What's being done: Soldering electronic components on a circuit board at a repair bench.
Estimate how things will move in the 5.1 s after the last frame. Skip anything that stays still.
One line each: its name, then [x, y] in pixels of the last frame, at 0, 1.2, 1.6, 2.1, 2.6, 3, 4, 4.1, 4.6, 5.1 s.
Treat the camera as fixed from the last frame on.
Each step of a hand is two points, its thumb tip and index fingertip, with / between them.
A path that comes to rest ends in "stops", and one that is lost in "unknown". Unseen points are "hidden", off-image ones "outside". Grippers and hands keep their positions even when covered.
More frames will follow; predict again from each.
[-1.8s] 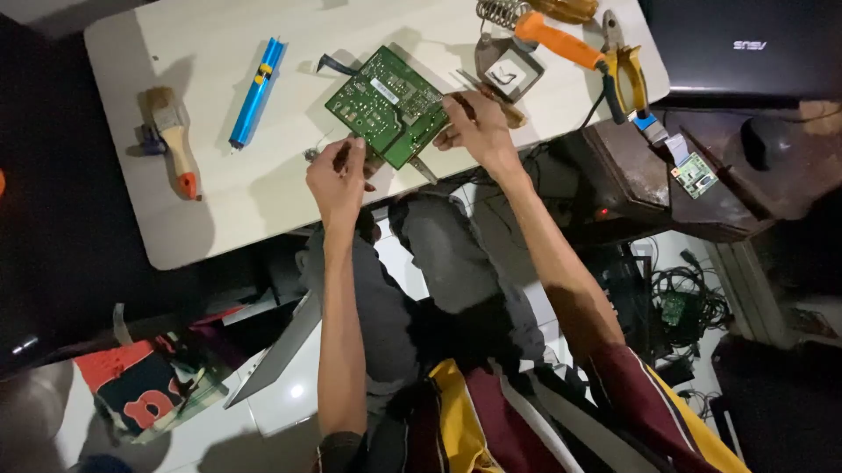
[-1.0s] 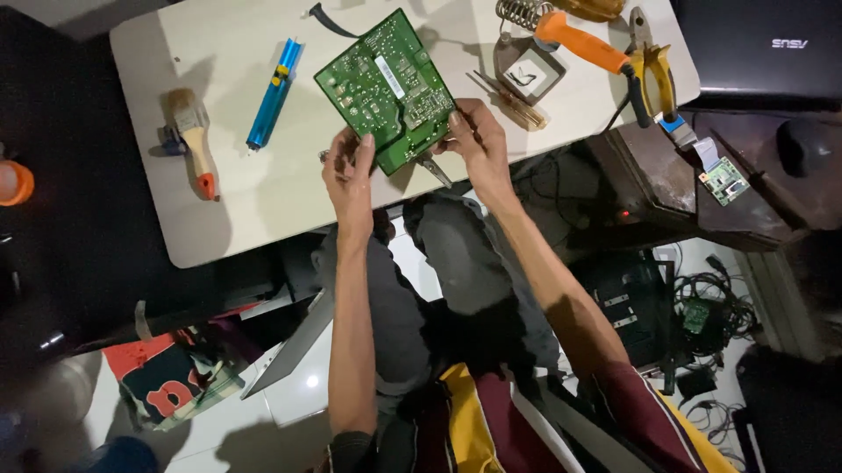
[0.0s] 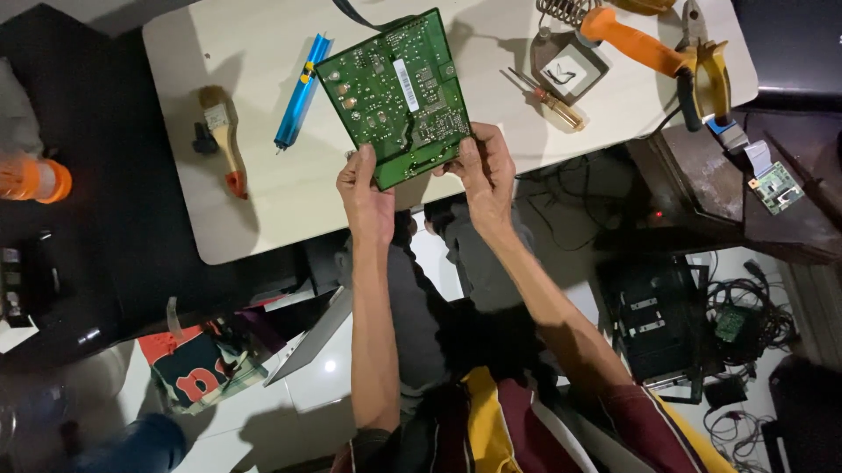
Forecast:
green and tan circuit board: [395, 99] [398, 101] [402, 98] [403, 96] [404, 97] [402, 98] [406, 97] [411, 96] [413, 96] [411, 124]
left hand: [367, 152]/[376, 152] [369, 154]/[371, 157] [370, 149]/[373, 156] [368, 162]/[376, 158] [359, 151]/[371, 153] [368, 158]/[376, 146] [371, 157]/[381, 147] [373, 161]/[384, 150] [376, 156]/[382, 132] [378, 164]/[387, 143]
right hand: [469, 143]/[459, 131] [468, 145]/[458, 135] [469, 145]/[460, 133] [473, 148]/[467, 134] [472, 145]/[464, 134] [472, 145]/[463, 134] [472, 144]/[463, 133] [474, 142]/[465, 132] [475, 142]/[468, 133] [457, 152]/[448, 147]

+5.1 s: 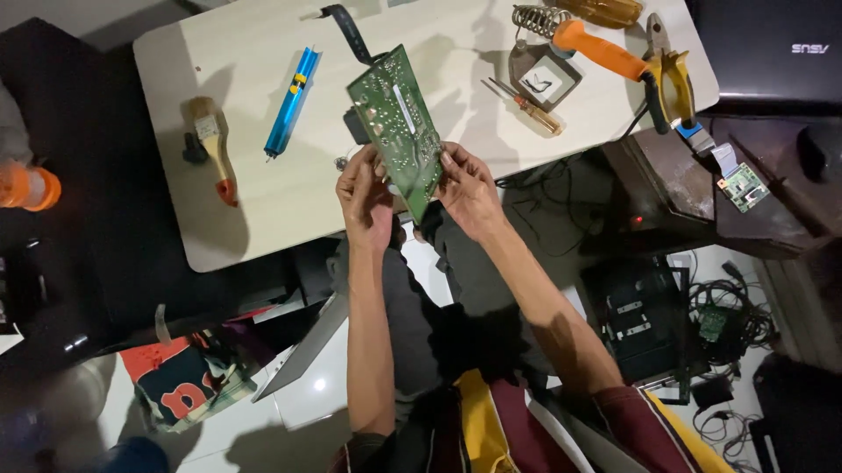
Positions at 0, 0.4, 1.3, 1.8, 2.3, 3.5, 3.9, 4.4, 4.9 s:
green and tan circuit board: [399, 129] [420, 121] [460, 74] [450, 77] [431, 79] [394, 99] [396, 99] [389, 99] [384, 101]
left hand: [367, 167]/[376, 148] [364, 165]/[377, 140] [370, 155]/[379, 135] [363, 153]/[377, 133] [351, 155]/[364, 135] [370, 149]/[373, 144] [373, 152]/[375, 144] [386, 157]/[371, 140] [380, 152]/[366, 143]
right hand: [443, 155]/[434, 150] [448, 157]/[438, 151] [453, 161]/[438, 138] [451, 169]/[436, 148] [451, 163]/[442, 150] [464, 140]/[451, 130] [462, 141]/[451, 131] [454, 142]/[444, 135] [449, 144]/[436, 138]

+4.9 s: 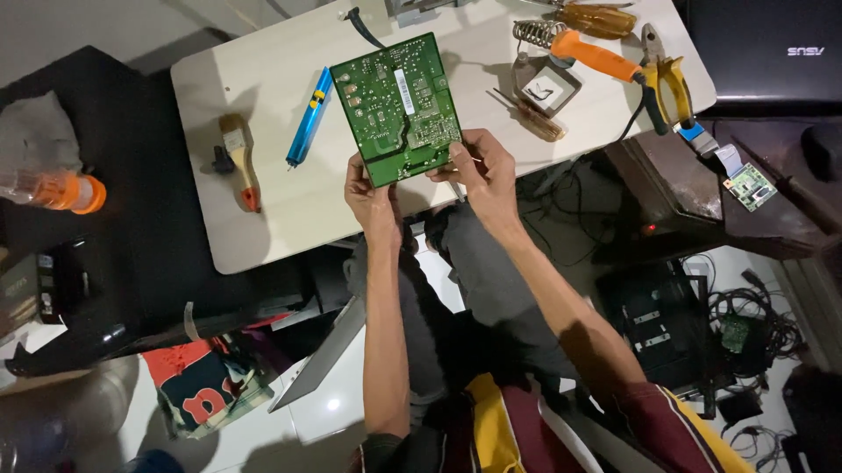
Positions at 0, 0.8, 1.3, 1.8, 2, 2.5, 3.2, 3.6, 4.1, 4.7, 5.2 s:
green and tan circuit board: [396, 109] [398, 110] [398, 111] [403, 111] [403, 111] [414, 99] [373, 165] [379, 191] [391, 185] stops
left hand: [393, 157]/[380, 149] [394, 153]/[382, 149] [396, 155]/[380, 145] [396, 154]/[384, 145] [396, 155]/[383, 144] [377, 162]/[356, 136] [401, 194]/[380, 152] [383, 219]/[397, 179] [331, 206]/[391, 168] [334, 194]/[395, 160] [332, 193]/[397, 158]
right hand: [457, 146]/[445, 142] [457, 146]/[446, 142] [457, 144]/[446, 140] [463, 143]/[451, 140] [461, 143]/[450, 140] [475, 140]/[469, 130] [394, 244]/[403, 223] [417, 209]/[418, 201] [425, 202]/[417, 194] [424, 191]/[415, 183] [425, 188]/[414, 178]

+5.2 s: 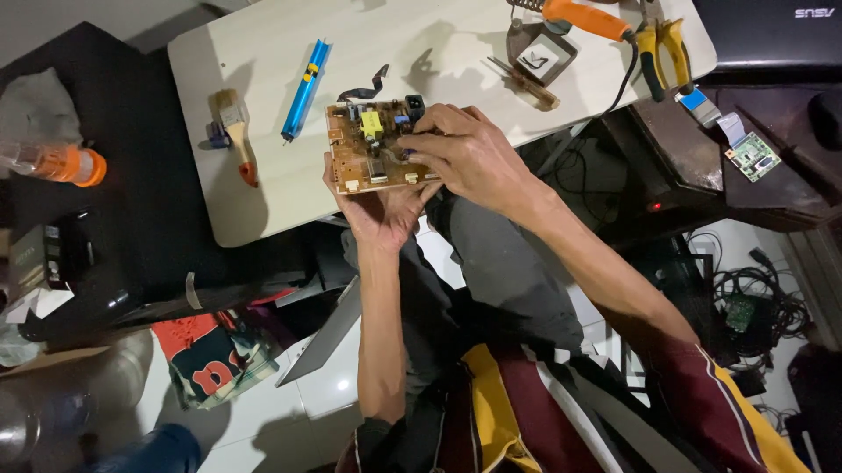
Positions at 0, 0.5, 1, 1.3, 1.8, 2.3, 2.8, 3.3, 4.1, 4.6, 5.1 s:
green and tan circuit board: [382, 146] [377, 146] [367, 151] [364, 153] [362, 156] [357, 158] [355, 160] [357, 159] [368, 143] stops
left hand: [323, 162]/[388, 127] [316, 165]/[385, 127] [320, 164]/[364, 128] [320, 162]/[366, 125] [320, 166]/[367, 129] [320, 167]/[369, 129] [315, 171]/[367, 133] [313, 174]/[369, 134] [314, 158]/[374, 120] [316, 161]/[370, 121] [344, 178]/[366, 144]
right hand: [412, 153]/[401, 143] [411, 158]/[406, 142] [411, 164]/[406, 159] [405, 170]/[400, 166] [407, 173]/[400, 171] [399, 186]/[399, 181] [396, 188]/[394, 184] [395, 189]/[394, 185] [418, 139]/[403, 136] [428, 135]/[398, 130] [424, 146]/[406, 135]

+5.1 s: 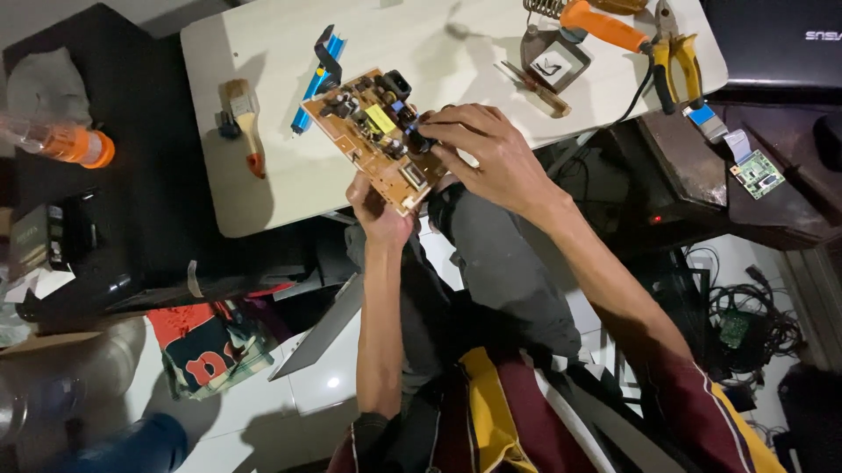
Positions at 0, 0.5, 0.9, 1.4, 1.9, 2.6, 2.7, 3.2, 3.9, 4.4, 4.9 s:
green and tan circuit board: [376, 138] [404, 135] [397, 134] [396, 141] [400, 144] [451, 94] [453, 95] [445, 103] [435, 103] stops
left hand: [354, 173]/[377, 140] [421, 170]/[398, 106] [408, 154]/[396, 124] [421, 175]/[430, 141] [425, 167]/[409, 133] [418, 160]/[411, 136] [423, 166]/[420, 149] [425, 165]/[419, 149] [427, 157]/[417, 138] [421, 166]/[416, 154] [422, 165]/[415, 153]
right hand: [438, 145]/[422, 132] [455, 150]/[434, 129] [453, 176]/[444, 122] [448, 156]/[444, 125] [446, 158]/[441, 125] [471, 162]/[479, 182] [472, 164]/[478, 174] [462, 166]/[469, 175] [451, 171]/[457, 180] [452, 167]/[462, 190] [451, 171]/[460, 187]

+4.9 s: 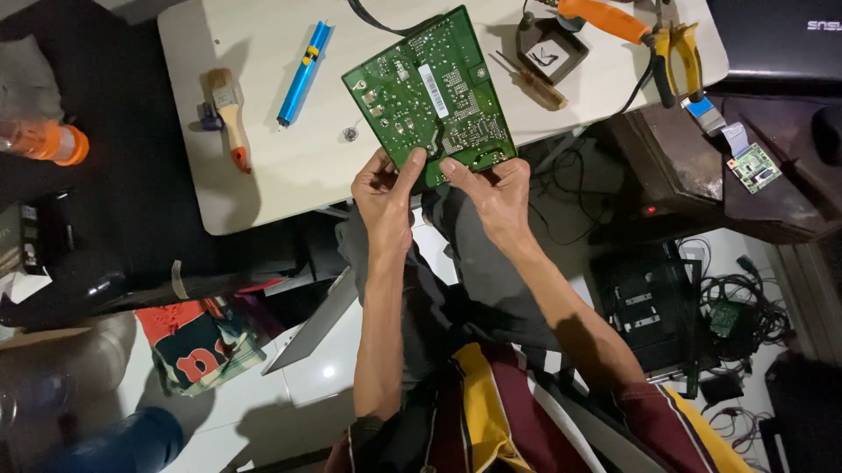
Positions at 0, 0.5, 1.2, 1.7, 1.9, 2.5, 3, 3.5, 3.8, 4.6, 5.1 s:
green and tan circuit board: [429, 99] [428, 98] [430, 118] [432, 143] [435, 146] [435, 152] stops
orange soldering iron: [596, 16] [596, 16] [596, 16] [596, 16] [596, 16] [626, 14] [713, 77] [590, 125] [546, 125] [518, 114] [515, 115]
left hand: [416, 161]/[409, 149] [417, 153]/[409, 139] [416, 150]/[410, 177] [421, 165]/[410, 186] [424, 167]/[412, 190] [422, 177]/[396, 201] [420, 179]/[409, 192] [424, 181]/[425, 184] [424, 181]/[418, 187] [424, 181]/[416, 186] [423, 181]/[404, 196]
right hand: [446, 168]/[456, 185] [443, 166]/[452, 179] [448, 167]/[451, 159] [570, 87]/[546, 88] [576, 41]/[607, 13] [617, 13]/outside [717, 79]/[720, 58] [584, 120]/[571, 126] [543, 121]/[526, 126] [512, 113]/[505, 119] [509, 114]/[502, 122]

